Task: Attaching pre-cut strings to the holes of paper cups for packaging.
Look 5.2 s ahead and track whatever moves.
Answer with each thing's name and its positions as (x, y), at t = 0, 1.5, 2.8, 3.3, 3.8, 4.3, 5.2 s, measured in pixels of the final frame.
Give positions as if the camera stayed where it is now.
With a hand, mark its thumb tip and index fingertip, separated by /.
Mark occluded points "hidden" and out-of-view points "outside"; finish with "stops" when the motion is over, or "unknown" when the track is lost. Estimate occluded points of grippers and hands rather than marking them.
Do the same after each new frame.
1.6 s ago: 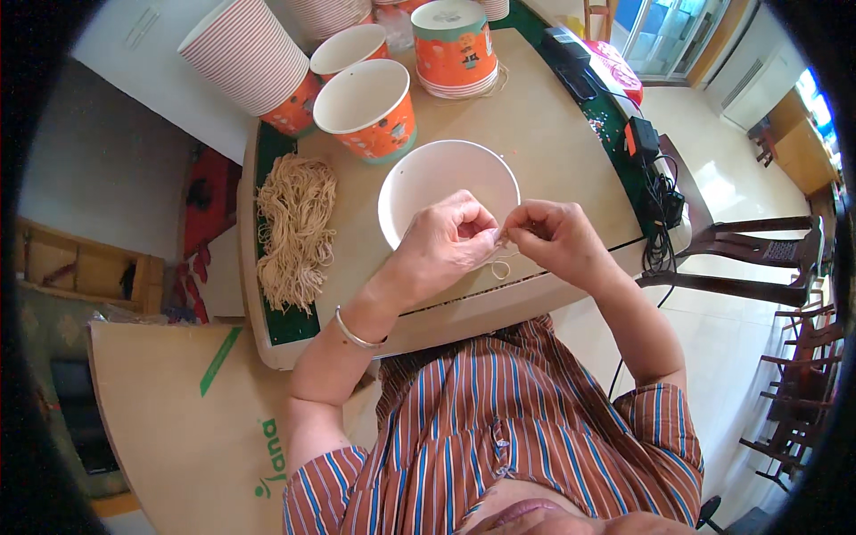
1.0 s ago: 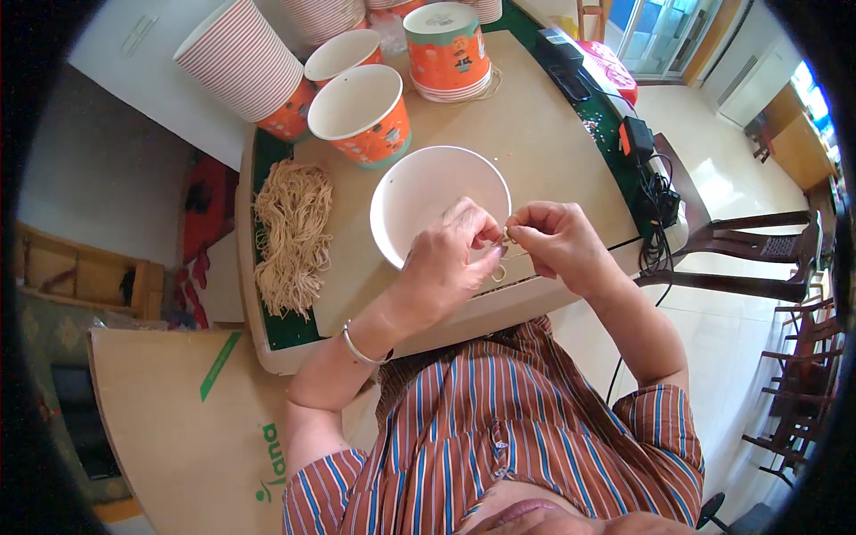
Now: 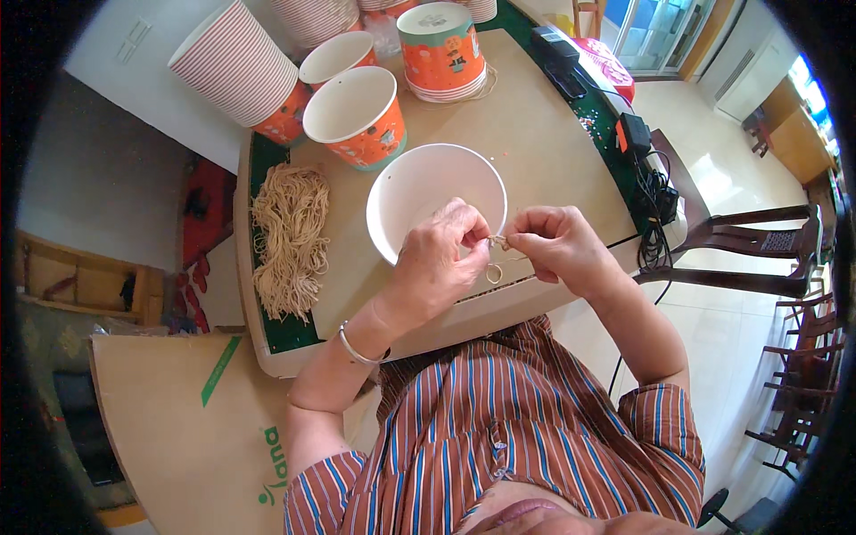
beige string: (495, 262) (496, 241) (498, 238) (502, 231) (500, 237) (500, 235) (501, 264)
left hand: (482, 244)/(479, 239) (483, 243)/(478, 239) (490, 240)/(487, 235) (484, 239)/(485, 235) (490, 241)/(487, 235) (484, 241)/(481, 236) (504, 230)/(507, 233)
right hand: (508, 237)/(506, 245) (513, 237)/(517, 242) (512, 231)/(510, 236) (516, 228)/(518, 226) (505, 221)/(505, 222) stops

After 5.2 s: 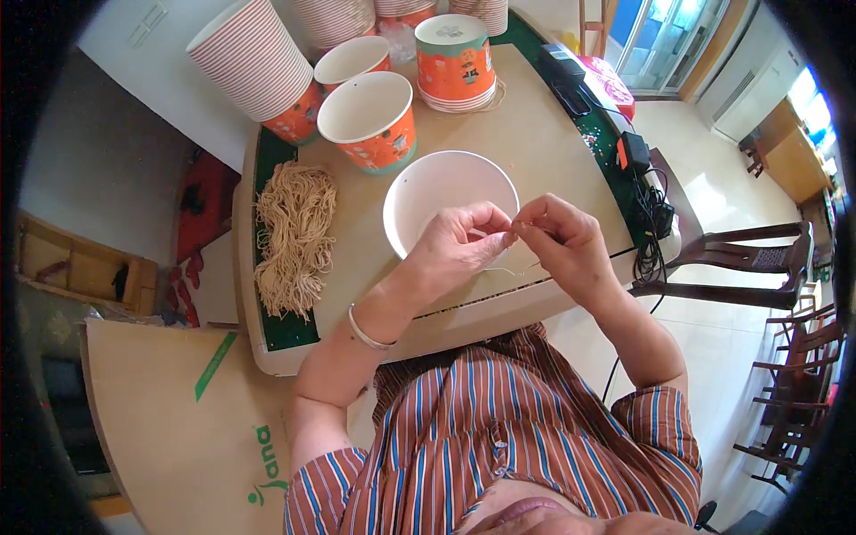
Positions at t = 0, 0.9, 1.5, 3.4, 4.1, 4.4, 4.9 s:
orange paper cup with white inside: (451, 205) (451, 205) (452, 210) (451, 209) (440, 210) (437, 213) (440, 221)
beige string: (508, 269) (524, 243) (530, 249) (540, 239) (524, 258) (534, 243) (509, 226)
left hand: (513, 237)/(515, 240) (504, 239)/(503, 226) (516, 250)/(514, 239) (502, 256)/(506, 249) (489, 254)/(498, 248) (495, 250)/(503, 239) (502, 207)/(510, 175)
right hand: (519, 228)/(519, 226) (547, 231)/(535, 202) (537, 231)/(524, 205) (574, 210)/(567, 195) (568, 273)/(557, 257) (581, 245)/(569, 224) (520, 210)/(509, 199)

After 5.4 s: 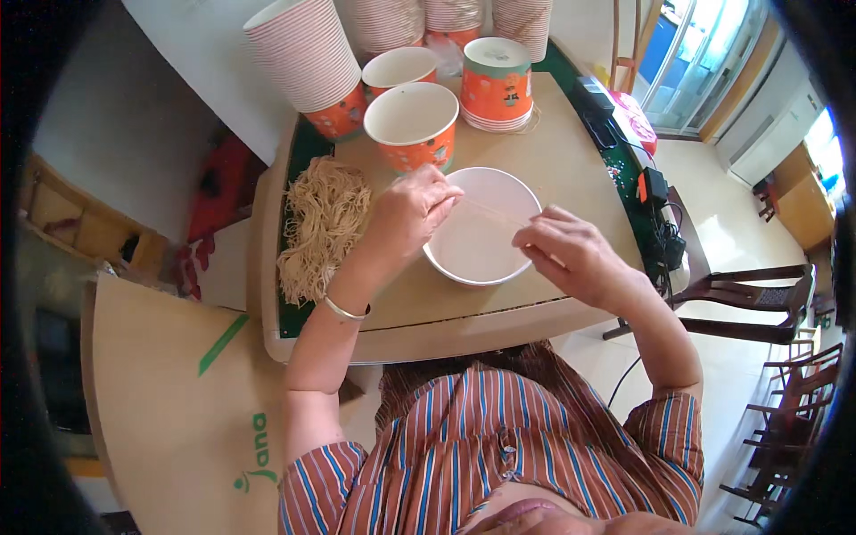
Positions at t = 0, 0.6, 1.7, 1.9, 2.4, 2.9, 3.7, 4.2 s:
orange paper cup with white inside: (481, 226) (513, 240) (522, 243) (522, 243) (522, 243) (522, 243) (522, 243) (530, 247)
beige string: (491, 213) (483, 243) (467, 244) (465, 245) (463, 234) (475, 252) (473, 271) (484, 269)
left hand: (455, 202)/(458, 193) (468, 249)/(464, 250) (432, 246)/(436, 235) (442, 250)/(452, 231) (439, 235)/(443, 206) (465, 263)/(466, 253) (446, 248)/(453, 247) (440, 250)/(443, 245)
right hand: (531, 251)/(526, 243) (511, 243)/(509, 238) (509, 257)/(508, 249) (491, 255)/(487, 224) (477, 251)/(482, 259) (485, 262)/(490, 259) (482, 286)/(485, 254) (490, 308)/(497, 294)

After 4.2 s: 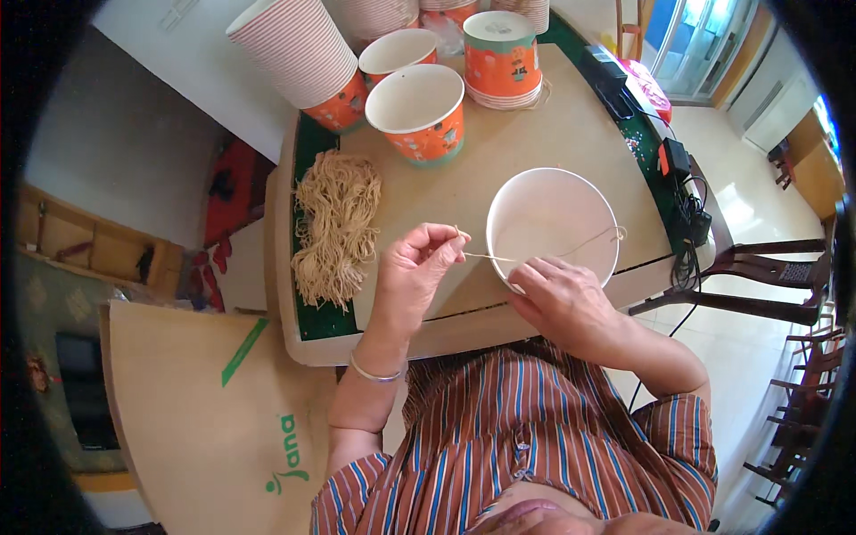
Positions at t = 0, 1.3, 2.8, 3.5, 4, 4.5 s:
beige string: (506, 259) (480, 261) (549, 242) (558, 248) stops
left hand: (458, 243)/(461, 236) (471, 259)/(469, 255) (491, 233)/(492, 232) (496, 232)/(496, 229) (504, 245)/(504, 236) (502, 243)/(506, 234)
right hand: (514, 300)/(520, 285) (492, 260)/(490, 253) (557, 298)/(553, 282) (571, 300)/(569, 285) (569, 305)/(567, 289) (566, 310)/(565, 292)

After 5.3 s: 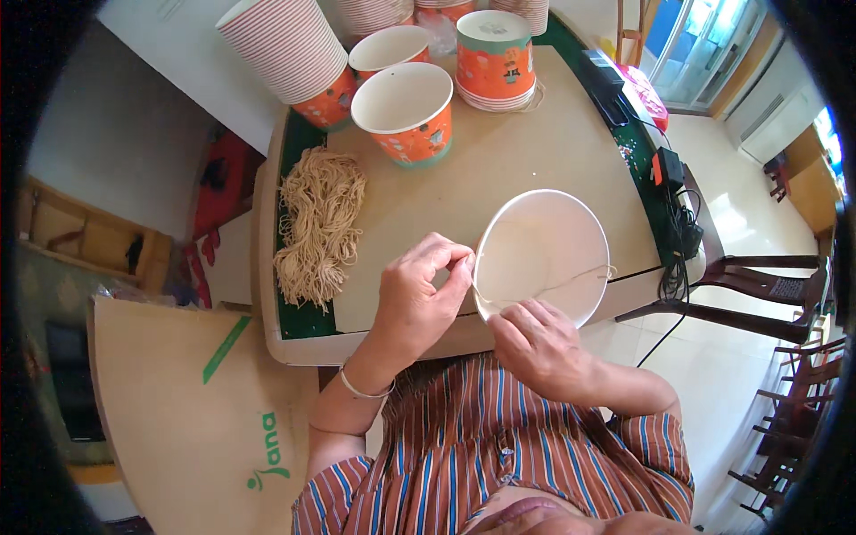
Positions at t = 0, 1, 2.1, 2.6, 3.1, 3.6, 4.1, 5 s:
orange paper cup with white inside: (542, 262) (529, 259) (525, 250) (525, 246) (529, 241) (527, 244) (530, 245) (522, 251)
beige string: (542, 290) (476, 279) (476, 215) (472, 206) (469, 219) (467, 205) (543, 246) (539, 248)
left hand: (468, 261)/(467, 259) (458, 238)/(452, 243) (441, 228)/(448, 210) (463, 210)/(461, 207) (463, 207)/(465, 205) (462, 204)/(461, 196) (465, 194)/(462, 189) (466, 190)/(462, 182)
right hand: (506, 339)/(496, 325) (478, 253)/(480, 240) (495, 217)/(497, 211) (482, 214)/(483, 205) (477, 227)/(479, 225) (470, 216)/(472, 206) (474, 212)/(479, 214) (483, 203)/(480, 189)

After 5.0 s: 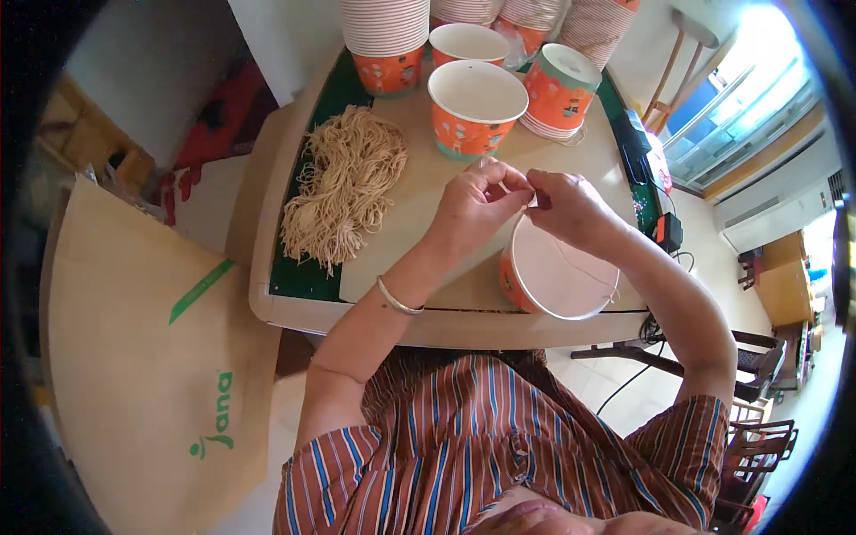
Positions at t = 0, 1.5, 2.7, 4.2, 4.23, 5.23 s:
beige string: (574, 265) (574, 265) (526, 220) (527, 238) (527, 238) (520, 232)
left hand: (528, 196)/(525, 187) (537, 195)/(535, 189) (521, 211)/(524, 207) (527, 257)/(529, 244) (527, 260)/(531, 243) (515, 237)/(509, 230)
right hand: (533, 213)/(532, 200) (529, 210)/(529, 211) (529, 226)/(531, 232) (534, 226)/(526, 231) (533, 226)/(527, 232) (527, 233)/(523, 234)

